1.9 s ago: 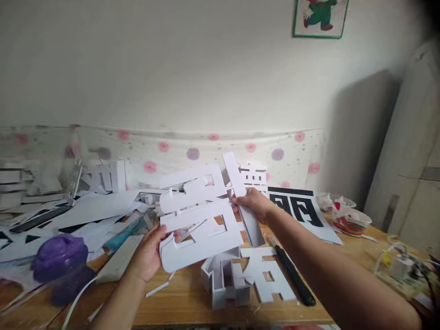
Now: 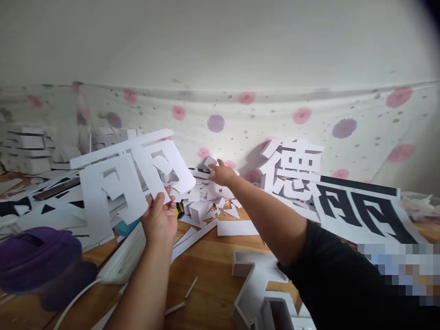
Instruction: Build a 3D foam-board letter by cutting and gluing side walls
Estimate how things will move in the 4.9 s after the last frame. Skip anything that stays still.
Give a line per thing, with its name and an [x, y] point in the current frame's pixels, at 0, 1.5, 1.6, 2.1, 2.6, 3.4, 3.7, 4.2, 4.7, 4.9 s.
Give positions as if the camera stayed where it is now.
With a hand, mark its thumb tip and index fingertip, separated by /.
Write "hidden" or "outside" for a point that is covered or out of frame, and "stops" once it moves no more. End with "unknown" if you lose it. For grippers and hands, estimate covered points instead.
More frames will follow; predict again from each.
flat white cut-out 丽 character: [131, 183] [197, 186] [196, 188] [201, 189] stops
long white foam strip: hidden [266, 194] [266, 194] [266, 194] [266, 194] [266, 194] [266, 194] [266, 194] [258, 191] [258, 189]
left hand: [168, 192]/[159, 189] [197, 197]/[196, 208] [197, 196]/[197, 209] [251, 239]/[247, 237] [250, 248]/[248, 252] [168, 270]/[173, 255] [168, 278]/[181, 259] [241, 223]/[236, 223] [219, 203]/[216, 206] [220, 205]/[215, 204]
right hand: [209, 176]/[209, 167] [277, 190]/[278, 190] [301, 198]/[303, 198] [374, 316]/[359, 305] [346, 270]/[335, 262] outside/[370, 308] outside/[363, 314] [345, 265]/[333, 261] [266, 198]/[266, 192] [268, 192]/[270, 187]

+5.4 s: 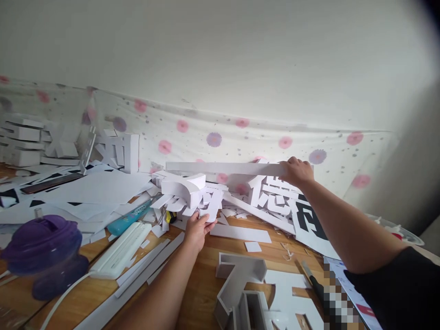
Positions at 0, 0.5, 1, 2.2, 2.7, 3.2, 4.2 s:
long white foam strip: [234, 169] [272, 159] [285, 222] hidden outside outside [243, 271]
left hand: [208, 212]/[208, 211] [209, 209]/[213, 218] [247, 204]/[238, 198] unknown
right hand: [280, 176]/[281, 166] [337, 210]/[348, 191] [419, 322]/[424, 297] outside [324, 298]/[321, 295] [339, 318]/[328, 288] [312, 314]/[305, 300]

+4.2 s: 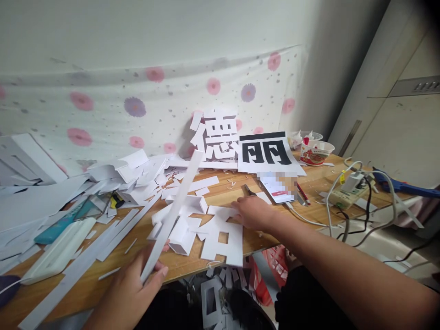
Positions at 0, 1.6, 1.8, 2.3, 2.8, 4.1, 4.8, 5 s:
partly walled 3D foam letter: [203, 227] [207, 232] [213, 233] [219, 232] stops
long white foam strip: [172, 215] hidden [130, 265] [155, 266] [167, 259] [167, 255] [171, 252] [171, 252]
right hand: [234, 216]/[234, 211] [226, 311]/[225, 292] [239, 294]/[244, 288] [242, 240]/[250, 245] [225, 210]/[220, 212] [223, 210]/[221, 217] stops

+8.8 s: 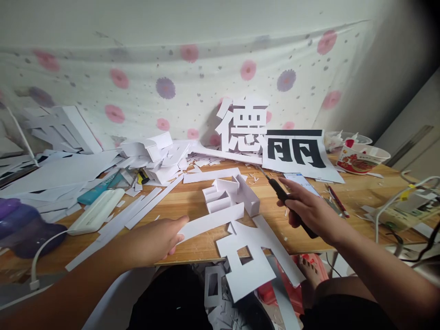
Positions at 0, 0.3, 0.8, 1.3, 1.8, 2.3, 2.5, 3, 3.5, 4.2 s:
black utility knife: [290, 205] [276, 263] [242, 274] [248, 273] [297, 139] [248, 179] [236, 185] [235, 188] [248, 274] [243, 291]
left hand: [182, 238]/[183, 234] [183, 236]/[182, 238] [183, 235]/[185, 234] [183, 237]/[185, 237] [180, 238]/[183, 242] [181, 239]/[185, 241] [182, 237]/[190, 233] [183, 238]/[191, 230] [181, 240]/[186, 240] [184, 239]/[189, 230]
right hand: [286, 201]/[278, 181] [274, 245]/[261, 212] [244, 277]/[232, 238] [245, 258]/[227, 246] [258, 169]/[253, 147] [219, 190]/[221, 188] [212, 197]/[214, 196] [209, 202]/[211, 202] [230, 265]/[215, 250] [237, 285]/[224, 276]

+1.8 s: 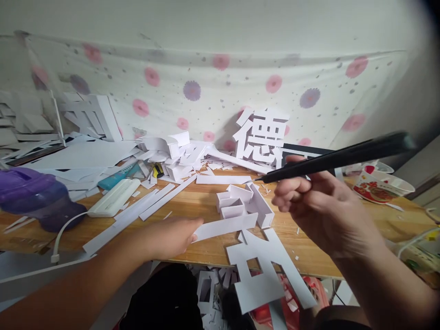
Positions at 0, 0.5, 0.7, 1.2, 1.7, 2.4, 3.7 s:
long white foam strip: [210, 230] [209, 230] [207, 230] [207, 230] [205, 231] [208, 230] [144, 266]
black utility knife: [333, 160] [270, 191] [256, 194] [256, 197] [261, 286] [258, 309] outside
left hand: [195, 237]/[196, 241] [196, 238]/[198, 241] [196, 236]/[202, 233] [197, 237]/[203, 231] [195, 239]/[198, 240] [197, 238]/[200, 230] [135, 282]/[135, 284]
right hand: [299, 185]/[288, 162] [245, 197]/[246, 195] [237, 203]/[238, 201] [235, 207]/[236, 207] [248, 274]/[235, 256] [252, 295]/[240, 284] [191, 318]/[177, 304]

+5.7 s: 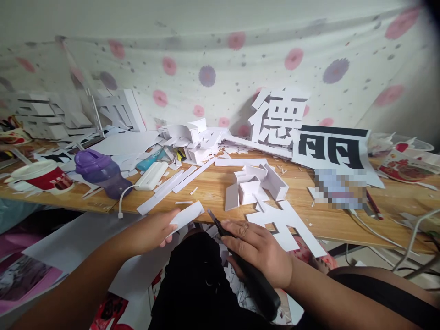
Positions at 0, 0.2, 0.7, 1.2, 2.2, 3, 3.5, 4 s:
long white foam strip: [180, 219] [172, 193] [232, 145] [232, 163] [158, 193] stops
black utility knife: [247, 268] [259, 274] [357, 237] [394, 227] [317, 207] [302, 180] stops
short white foam wall piece: [232, 197] [232, 197] [232, 197] [232, 197] [234, 187] [259, 191] stops
left hand: [177, 223]/[182, 219] [171, 199]/[174, 191] [237, 153]/[233, 149] [251, 149]/[247, 145] [225, 187]/[223, 185] [250, 186]/[251, 184] [247, 188]/[248, 186] [245, 186]/[247, 185]
right hand: [232, 256]/[224, 243] [249, 269]/[242, 252] [340, 234]/[338, 209] [366, 228]/[360, 197] [324, 201]/[308, 205] [274, 183]/[269, 185] [271, 185]/[266, 187] [270, 184]/[265, 187]

